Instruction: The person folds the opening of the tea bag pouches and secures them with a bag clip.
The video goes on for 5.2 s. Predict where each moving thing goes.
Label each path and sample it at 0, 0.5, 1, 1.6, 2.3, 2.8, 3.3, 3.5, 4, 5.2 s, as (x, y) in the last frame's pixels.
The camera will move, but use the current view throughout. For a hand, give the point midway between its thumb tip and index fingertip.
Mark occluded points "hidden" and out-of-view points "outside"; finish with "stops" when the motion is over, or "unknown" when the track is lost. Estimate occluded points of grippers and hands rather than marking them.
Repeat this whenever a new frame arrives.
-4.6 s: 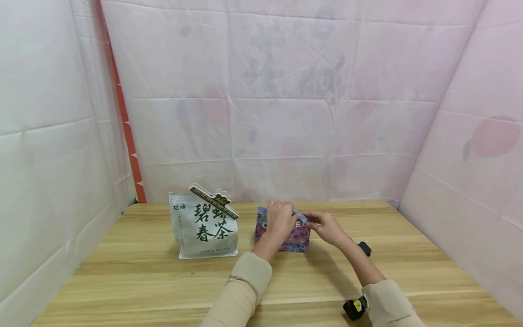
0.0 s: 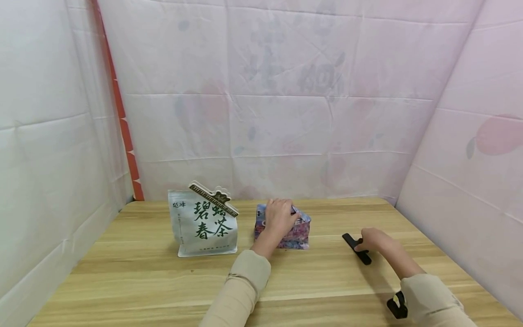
black bag clip: (358, 248) (360, 248) (354, 239) (342, 226) (329, 218) (321, 208) (316, 201) (316, 200) (312, 200) (305, 210)
left hand: (307, 215) (307, 214) (307, 215) (307, 214) (307, 214) (307, 216) (307, 216) (307, 215) (307, 215) (294, 216)
right hand: (372, 250) (372, 243) (365, 237) (354, 224) (343, 215) (336, 206) (333, 199) (332, 198) (330, 197) (321, 207)

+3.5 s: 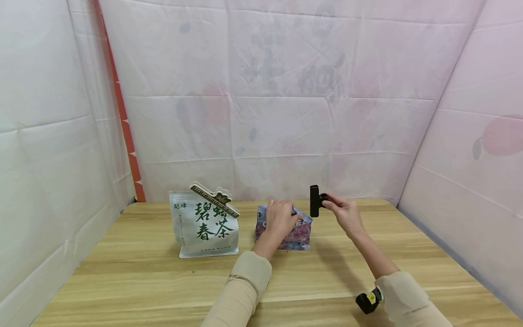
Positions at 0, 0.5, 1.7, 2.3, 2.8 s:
black bag clip: (316, 201) (313, 200) (305, 211) (301, 216) (300, 215)
left hand: (308, 216) (308, 216) (295, 217) stops
right hand: (333, 199) (330, 198) (322, 207) (313, 211) (314, 212)

